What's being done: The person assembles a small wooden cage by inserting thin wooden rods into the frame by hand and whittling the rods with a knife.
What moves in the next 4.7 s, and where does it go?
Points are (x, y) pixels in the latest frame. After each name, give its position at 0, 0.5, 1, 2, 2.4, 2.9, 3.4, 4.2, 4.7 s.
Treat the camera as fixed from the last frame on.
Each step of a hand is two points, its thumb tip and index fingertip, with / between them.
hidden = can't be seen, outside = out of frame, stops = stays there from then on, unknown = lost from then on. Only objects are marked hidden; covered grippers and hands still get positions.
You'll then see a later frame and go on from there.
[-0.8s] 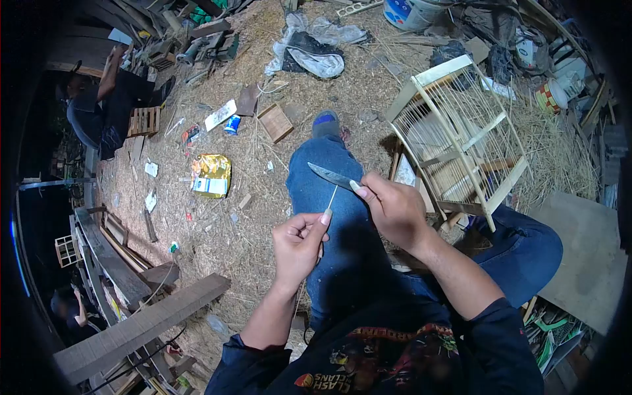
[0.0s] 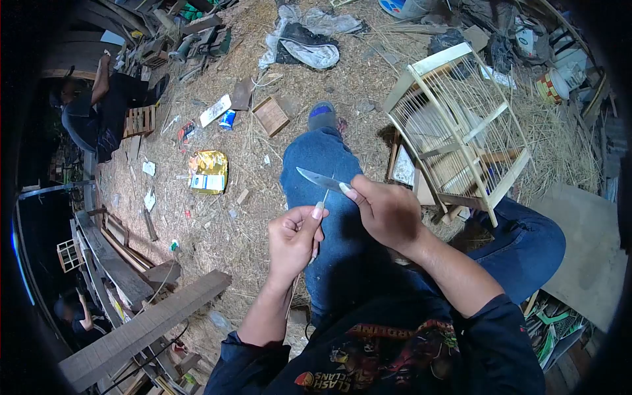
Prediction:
small steel knife: (326, 182) (326, 184) (324, 189) (331, 179) (322, 196) (330, 179) (324, 193) (325, 194) (320, 198)
right hand: (354, 187)/(361, 192) (357, 191)/(362, 195) (354, 194)/(363, 199) (357, 192)/(364, 194) (352, 199)/(360, 202) (357, 191)/(362, 195) (355, 196)/(362, 200) (355, 199)/(362, 202) (352, 204)/(358, 206)

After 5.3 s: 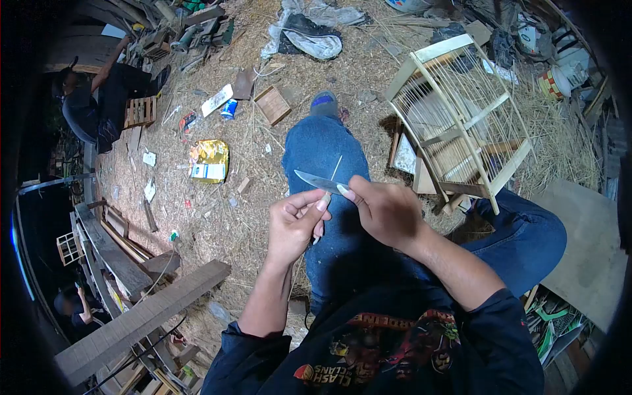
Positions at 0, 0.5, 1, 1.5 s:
left hand: (325, 201)/(327, 193) (323, 200)/(326, 189) (322, 207)/(325, 206) (328, 205)/(328, 202)

